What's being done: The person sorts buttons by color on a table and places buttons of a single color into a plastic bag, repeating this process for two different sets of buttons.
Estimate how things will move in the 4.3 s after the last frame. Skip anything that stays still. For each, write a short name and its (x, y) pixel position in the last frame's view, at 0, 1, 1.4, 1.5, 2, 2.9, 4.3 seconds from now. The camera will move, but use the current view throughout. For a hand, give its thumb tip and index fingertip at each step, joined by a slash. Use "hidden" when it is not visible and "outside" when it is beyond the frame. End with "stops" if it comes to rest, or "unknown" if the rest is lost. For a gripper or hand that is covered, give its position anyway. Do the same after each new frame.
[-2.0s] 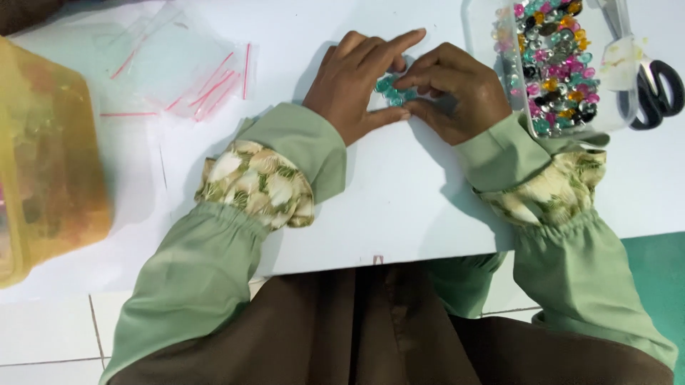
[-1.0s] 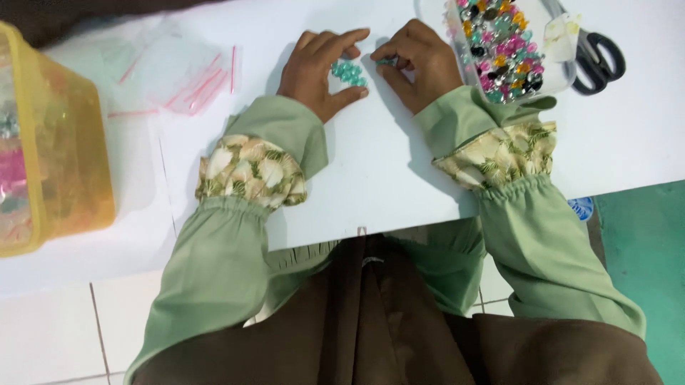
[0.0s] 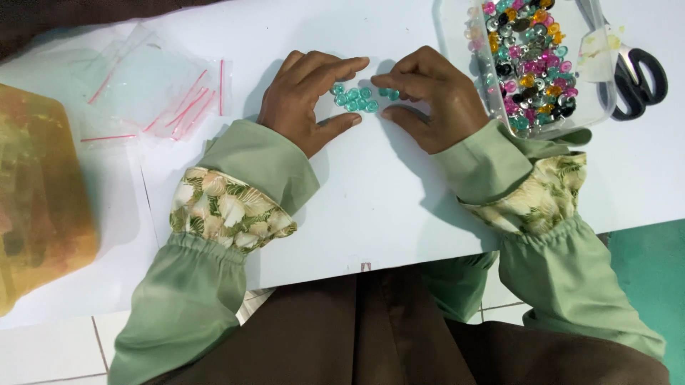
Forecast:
right hand: (387, 103)/(376, 76) (383, 105)/(379, 74) (381, 104)/(376, 76) (382, 104)/(377, 77) (365, 109)/(362, 78) (375, 103)/(368, 84) (384, 105)/(379, 70)

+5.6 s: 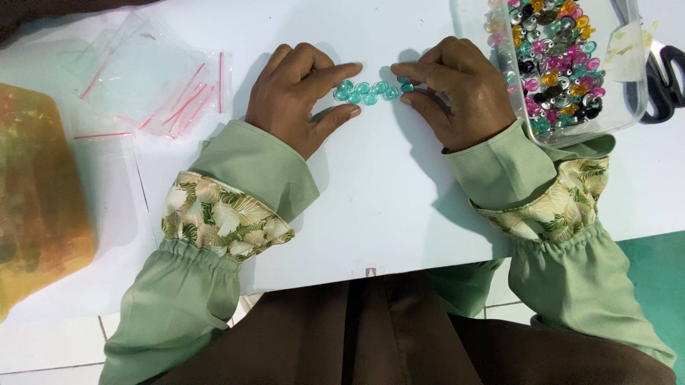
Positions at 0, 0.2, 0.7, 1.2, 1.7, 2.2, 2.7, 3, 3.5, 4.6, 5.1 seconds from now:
left hand: (359, 107)/(357, 69) (360, 108)/(361, 73) (364, 108)/(374, 95) (361, 109)/(355, 64) (361, 109)/(352, 74) (360, 110)/(354, 75) (363, 113)/(357, 75) (363, 110)/(357, 76) (362, 113)/(357, 72) (356, 107)/(361, 69) (365, 107)/(376, 68)
right hand: (403, 91)/(397, 66) (396, 98)/(394, 69) (399, 95)/(398, 80) (392, 96)/(393, 66) (397, 97)/(394, 75) (399, 95)/(397, 75) (381, 106)/(376, 78) (379, 100)/(374, 79) (384, 99)/(381, 72) (377, 126)/(379, 60) (397, 103)/(386, 67)

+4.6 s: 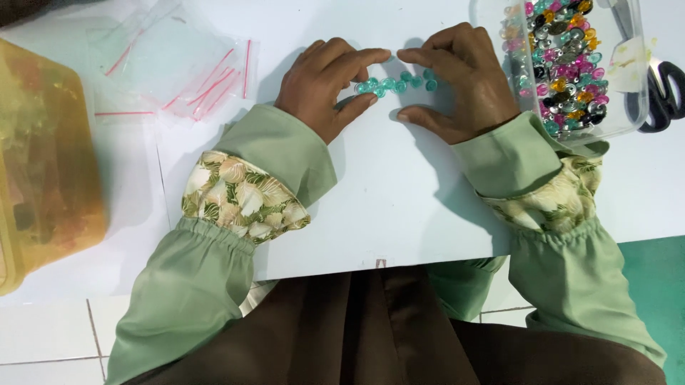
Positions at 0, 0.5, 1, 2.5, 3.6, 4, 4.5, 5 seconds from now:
small clear zip bag with red seal: hidden hidden hidden (189, 93) (332, 98) (345, 95) stops
left hand: (375, 98)/(385, 59) (384, 98)/(400, 59) (382, 103)/(394, 64) (231, 98)/(143, 26) (339, 79)/(331, 93) (345, 89)/(341, 91) (356, 100)/(339, 99) (359, 93)/(352, 105)
right hand: (396, 115)/(402, 52) (414, 97)/(407, 60) (407, 99)/(401, 67) (181, 92)/(174, 90) (365, 86)/(360, 80) (365, 96)/(373, 60) (355, 109)/(370, 105) (359, 127)/(366, 100)

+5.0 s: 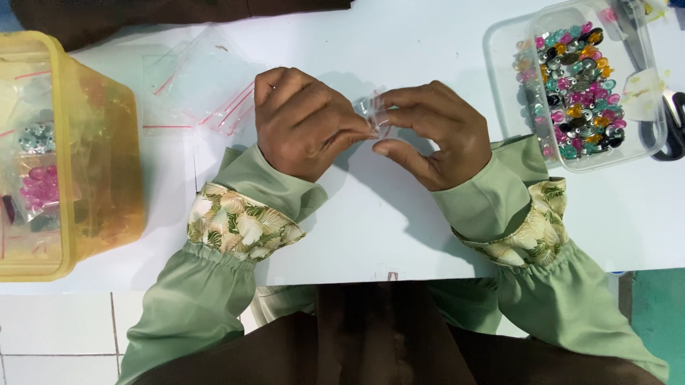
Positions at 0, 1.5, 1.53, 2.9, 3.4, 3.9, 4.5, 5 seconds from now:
bunch of translucent teal buttons: (416, 107) (416, 107) (416, 107) (416, 105) (401, 106) (378, 112) (385, 105) (380, 109)
small clear zip bag with red seal: (366, 115) (346, 101) (348, 101) (374, 92) (378, 103) (370, 94) (370, 93) (381, 106)
left hand: (376, 114)/(370, 124) (381, 111)/(367, 68) (383, 112)/(369, 70) (403, 104)/(389, 53) (413, 119)/(401, 65) (401, 106)/(385, 53) (402, 107)/(386, 52) (415, 127)/(403, 71)
right hand: (376, 144)/(383, 120) (431, 122)/(429, 82) (432, 127)/(429, 86) (429, 108)/(413, 87) (436, 81)/(426, 74) (429, 88)/(421, 68) (419, 103)/(410, 91) (425, 92)/(430, 79)

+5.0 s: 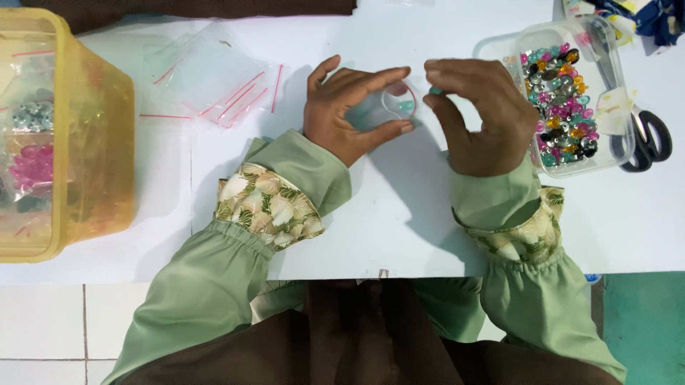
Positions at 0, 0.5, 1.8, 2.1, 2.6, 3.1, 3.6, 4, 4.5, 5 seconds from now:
bunch of translucent teal buttons: (383, 106) (362, 97) (379, 114) (408, 123) (404, 125) (392, 113) (390, 115) (398, 108) (397, 116) (409, 116)
small clear zip bag with red seal: (383, 105) (367, 86) (400, 89) (415, 99) (411, 103) (399, 101) (396, 104) (411, 85) (401, 90) (422, 87)
left hand: (413, 126)/(405, 74) (397, 100)/(382, 51) (411, 124)/(391, 42) (411, 131)/(416, 101) (415, 139)/(416, 111) (390, 86)/(396, 80) (387, 81)/(390, 85) (387, 82)/(383, 75) (389, 83)/(406, 74) (413, 123)/(419, 95)
right hand: (425, 92)/(431, 80) (427, 93)/(409, 81) (441, 84)/(434, 77) (454, 75)/(463, 63) (451, 76)/(461, 58) (423, 90)/(424, 90) (421, 97)/(417, 101) (449, 72)/(442, 84) (441, 79)/(438, 64) (458, 68)/(454, 67)

